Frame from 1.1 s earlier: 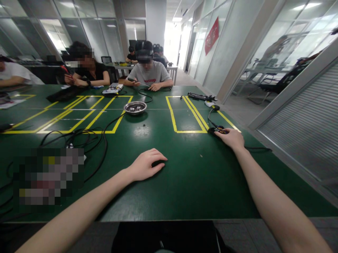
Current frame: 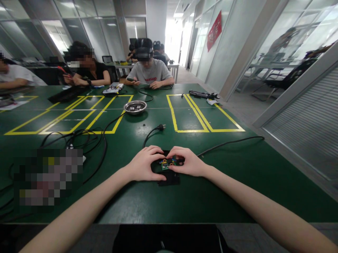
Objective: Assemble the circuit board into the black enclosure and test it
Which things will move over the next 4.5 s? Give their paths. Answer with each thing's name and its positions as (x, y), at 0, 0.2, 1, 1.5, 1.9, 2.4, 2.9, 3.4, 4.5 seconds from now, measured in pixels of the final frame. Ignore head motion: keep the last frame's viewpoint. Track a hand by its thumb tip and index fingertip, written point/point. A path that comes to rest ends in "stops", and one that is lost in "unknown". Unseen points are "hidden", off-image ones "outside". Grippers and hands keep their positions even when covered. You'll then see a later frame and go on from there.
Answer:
green circuit board with power cord: (168, 164) (166, 164) (167, 161) (165, 159) (165, 157) (164, 157) (167, 166) (165, 161) (167, 164)
black enclosure base: (169, 180) (169, 180) (169, 180) (169, 180) (169, 180) (169, 180) (169, 180) (169, 180) (169, 169)
left hand: (165, 181)/(167, 161) (165, 180)/(168, 158) (160, 161)/(161, 157) (157, 158)/(157, 161) (157, 155)/(158, 157) (157, 155)/(158, 157) (154, 165)/(156, 165) (153, 163)/(153, 164) (160, 170)/(157, 164)
right hand: (169, 167)/(167, 161) (168, 168)/(167, 163) (167, 165)/(162, 159) (171, 165)/(163, 154) (170, 163)/(163, 153) (170, 159)/(167, 150) (180, 163)/(180, 165) (177, 161)/(176, 162) (176, 160)/(178, 165)

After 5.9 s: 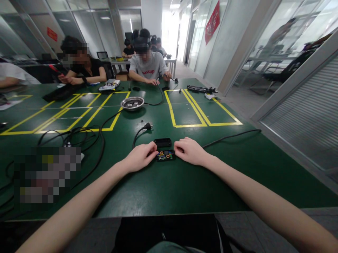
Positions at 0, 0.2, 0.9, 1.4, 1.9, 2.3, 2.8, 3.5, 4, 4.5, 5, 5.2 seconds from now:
black enclosure lid: (163, 143) (162, 142) (162, 142) (165, 145) (166, 146) (165, 147) (164, 151) stops
left hand: (157, 153)/(155, 154) (157, 151)/(153, 154) (155, 148)/(152, 152) (161, 165)/(160, 151) (160, 163)/(159, 151) (160, 162)/(163, 145) (160, 162)/(162, 150) (161, 161)/(161, 153) (162, 160)/(161, 155) (165, 161)/(159, 158) (166, 158)/(162, 154) (164, 160)/(159, 155)
right hand: (174, 150)/(177, 154) (176, 145)/(173, 146) (174, 146)/(170, 143) (171, 148)/(167, 143) (171, 150)/(168, 144) (171, 150)/(166, 145) (169, 156)/(171, 155) (171, 162)/(162, 153) (170, 159)/(163, 152) (166, 162)/(166, 154) (167, 158)/(161, 148) (166, 160)/(165, 153)

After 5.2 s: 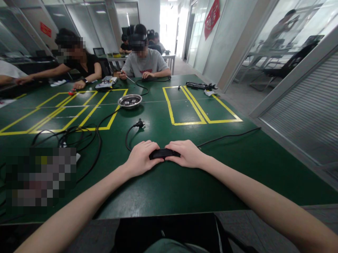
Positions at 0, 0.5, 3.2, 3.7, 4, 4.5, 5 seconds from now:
green circuit board with power cord: hidden hidden (225, 118) (223, 117) (222, 117) (225, 118) (209, 128)
black enclosure base: (164, 156) (161, 153) (217, 120) (216, 120) (217, 119) (219, 120) (209, 128)
left hand: (163, 159)/(157, 154) (162, 155)/(159, 148) (159, 154)/(164, 144) (159, 155)/(164, 148) (159, 156)/(163, 150) (160, 156)/(163, 152) (160, 156)/(163, 153)
right hand: (164, 159)/(164, 152) (165, 156)/(162, 149) (220, 119)/(226, 117) (217, 120)/(222, 119) (217, 120)/(220, 118) (218, 119)/(222, 115) unknown

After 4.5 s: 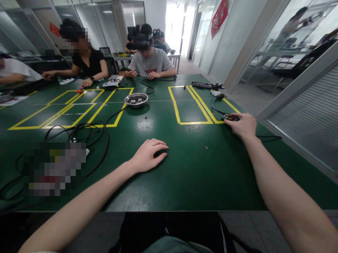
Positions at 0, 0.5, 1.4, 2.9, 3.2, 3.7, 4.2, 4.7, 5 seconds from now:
green circuit board with power cord: (232, 118) (215, 128) (173, 153) (170, 147) (171, 151) (168, 155) stops
black enclosure base: (226, 120) (217, 128) (175, 162) (175, 162) (175, 162) (175, 162) (172, 157) stops
left hand: (166, 154)/(169, 151) (166, 154)/(169, 152) (165, 163)/(167, 151) (160, 146)/(160, 147) (159, 150)/(160, 152) (157, 154)/(155, 158) (156, 156)/(156, 157) (159, 150)/(154, 156) (160, 146)/(153, 155)

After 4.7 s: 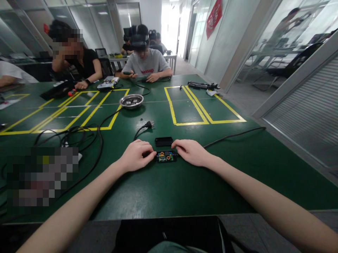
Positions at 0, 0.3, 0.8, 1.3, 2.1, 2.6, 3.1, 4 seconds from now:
black enclosure lid: (164, 141) (163, 141) (163, 142) (164, 142) (165, 144) (166, 149) (166, 155) (166, 154)
left hand: (154, 153)/(149, 159) (155, 148)/(148, 158) (157, 149)/(151, 158) (156, 149)/(151, 157) (162, 164)/(160, 153) (162, 164)/(162, 147) (163, 166)/(163, 156) (163, 160)/(162, 154)
right hand: (177, 148)/(173, 151) (175, 147)/(171, 146) (176, 147)/(173, 146) (175, 147)/(172, 147) (174, 148)/(169, 139) (172, 151)/(167, 149) (177, 162)/(170, 155) (169, 158)/(163, 152)

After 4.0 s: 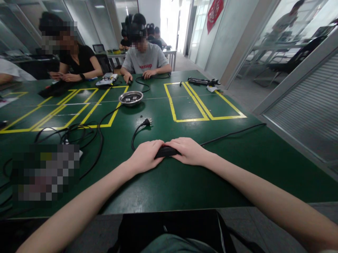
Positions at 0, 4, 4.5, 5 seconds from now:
green circuit board with power cord: hidden hidden (237, 113) (223, 116)
black enclosure base: (167, 155) hidden (226, 118) (214, 118)

